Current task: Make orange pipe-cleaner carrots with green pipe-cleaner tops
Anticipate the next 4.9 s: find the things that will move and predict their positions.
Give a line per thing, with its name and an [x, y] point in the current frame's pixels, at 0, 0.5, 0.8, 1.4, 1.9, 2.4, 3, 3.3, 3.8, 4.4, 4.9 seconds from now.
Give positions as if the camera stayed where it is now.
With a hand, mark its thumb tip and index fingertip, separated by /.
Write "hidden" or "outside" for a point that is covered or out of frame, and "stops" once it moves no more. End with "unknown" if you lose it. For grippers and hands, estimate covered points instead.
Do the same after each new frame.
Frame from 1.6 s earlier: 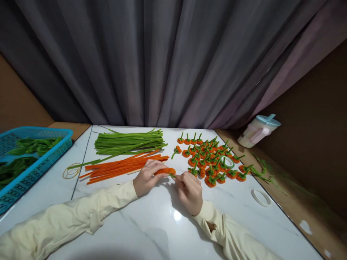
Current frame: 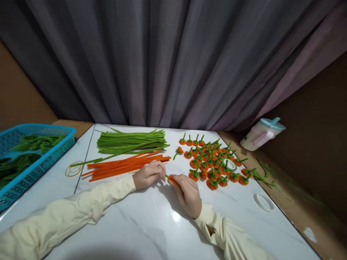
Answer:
orange pipe-cleaner coil with long green stem: [173, 181] [171, 173] [170, 176] [171, 171] [163, 167] [162, 166] [167, 180] [167, 176] [173, 166] [170, 168] [166, 170]
left hand: [164, 173]/[165, 181] [165, 168]/[165, 175] [163, 174]/[169, 170] [163, 170]/[168, 166] [160, 166]/[169, 162] [157, 164]/[164, 162] [165, 180]/[172, 175] [162, 176]/[171, 171] [165, 178]/[165, 172] [168, 167]/[170, 165] [166, 171]/[169, 167]
right hand: [174, 183]/[169, 178] [177, 175]/[174, 172] [176, 176]/[173, 174] [185, 170]/[182, 174] [177, 179]/[173, 180] [178, 180]/[174, 182] [167, 188]/[164, 186] [170, 186]/[166, 186] [178, 180]/[174, 176] [175, 182]/[169, 178] [177, 181]/[170, 180]

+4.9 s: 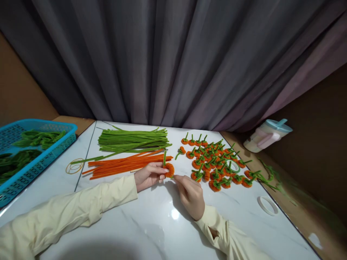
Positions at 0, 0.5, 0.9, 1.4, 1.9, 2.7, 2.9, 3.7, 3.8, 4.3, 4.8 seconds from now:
orange pipe-cleaner coil with long green stem: [169, 170] [170, 168] [170, 168] [168, 171] [170, 178] [170, 173] [171, 175] [171, 179] [171, 179] [174, 179] [175, 172]
left hand: [168, 171]/[171, 168] [169, 170]/[173, 167] [169, 168]/[172, 168] [169, 171]/[172, 172] [172, 179]/[173, 178] [169, 175]/[168, 170] [168, 178]/[171, 177] [170, 177]/[171, 183] [170, 178]/[171, 183] [170, 181]/[173, 184] [171, 168]/[171, 170]
right hand: [179, 181]/[172, 180] [179, 179]/[173, 177] [177, 180]/[171, 173] [176, 181]/[173, 170] [180, 177]/[173, 169] [178, 180]/[173, 171] [177, 180]/[172, 173] [180, 183]/[172, 175] [180, 184]/[170, 176] [180, 180]/[175, 173] [181, 179]/[177, 170]

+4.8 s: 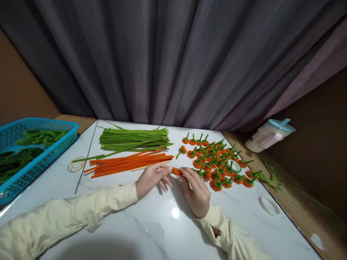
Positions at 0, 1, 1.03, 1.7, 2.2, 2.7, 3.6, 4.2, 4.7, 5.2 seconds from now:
orange pipe-cleaner coil with long green stem: [176, 172] [170, 174] [170, 174] [164, 164] [165, 165] [167, 168] [170, 179] [169, 179] [171, 177] [170, 181]
finished orange pipe-cleaner carrot with short green top: [199, 173] [186, 167] [186, 167] [175, 160] [174, 160] [177, 158] [182, 152] stops
left hand: [172, 167]/[172, 170] [174, 172]/[172, 170] [174, 172]/[173, 170] [172, 167]/[167, 171] [170, 164]/[167, 169] [171, 166]/[174, 164] [175, 182]/[181, 178] [176, 183]/[181, 179] [175, 181]/[179, 171] [174, 184]/[180, 182]
right hand: [183, 178]/[178, 170] [180, 178]/[176, 180] [180, 178]/[176, 180] [169, 180]/[170, 188] [171, 179]/[170, 185] [182, 185]/[174, 178] [178, 180]/[176, 176] [179, 181]/[175, 178] [179, 184]/[176, 181] [177, 187]/[171, 184]

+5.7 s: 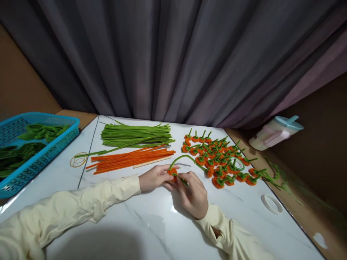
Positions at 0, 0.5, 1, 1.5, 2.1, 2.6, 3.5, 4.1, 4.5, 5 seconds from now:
orange pipe-cleaner coil with long green stem: [173, 172] [175, 176] [172, 175] [171, 183] [170, 176] [172, 178] [174, 180] [175, 178] [175, 180] [173, 175]
left hand: [176, 177]/[181, 168] [178, 178]/[183, 174] [177, 183]/[179, 182] [172, 185]/[176, 184] [177, 185]/[174, 180] [177, 187]/[176, 178] [176, 176]/[176, 184] [174, 174]/[182, 169] [174, 174]/[181, 171] [174, 167]/[179, 171]
right hand: [181, 182]/[176, 180] [182, 176]/[179, 175] [181, 177]/[174, 166] [180, 181]/[170, 173] [180, 178]/[173, 172] [185, 179]/[174, 176] [182, 180]/[176, 183] [182, 179]/[176, 177] [180, 179]/[174, 178] [182, 176]/[176, 174]

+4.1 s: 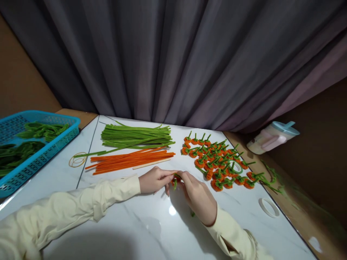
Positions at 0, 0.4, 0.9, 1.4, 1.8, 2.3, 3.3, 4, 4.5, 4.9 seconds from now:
orange pipe-cleaner coil with long green stem: [175, 180] [174, 182] [173, 177] [177, 176] [176, 172] [175, 165] [174, 173] [172, 179] [175, 172] [174, 175]
left hand: [174, 176]/[182, 171] [174, 177]/[181, 173] [174, 169]/[179, 173] [174, 172]/[175, 172] [177, 168]/[172, 169] [173, 167]/[173, 164] [177, 180]/[178, 168] [177, 172]/[180, 165] [176, 174]/[179, 167] [177, 176]/[179, 167]
right hand: [182, 182]/[176, 179] [180, 181]/[174, 180] [182, 179]/[176, 176] [180, 175]/[177, 177] [175, 177]/[174, 183] [183, 178]/[181, 176] [182, 175]/[181, 173] [173, 182]/[173, 177] [178, 179]/[176, 175] [178, 180]/[175, 176]

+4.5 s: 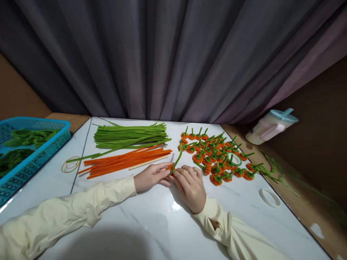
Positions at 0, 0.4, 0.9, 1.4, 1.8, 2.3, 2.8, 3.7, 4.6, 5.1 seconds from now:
left hand: [172, 172]/[175, 164] [173, 173]/[176, 164] [173, 173]/[176, 166] [171, 175]/[174, 167] [171, 174]/[177, 168] [170, 178]/[177, 169] [168, 182]/[178, 169] [173, 176]/[175, 171] [172, 177]/[171, 178] [172, 174]/[172, 172]
right hand: [174, 176]/[172, 172] [174, 178]/[171, 173] [173, 177]/[171, 175] [173, 173]/[172, 176] [174, 175]/[175, 174] [175, 177]/[176, 181] [174, 177]/[174, 184] [172, 173]/[172, 181] [171, 177]/[172, 186] [171, 174]/[172, 183]

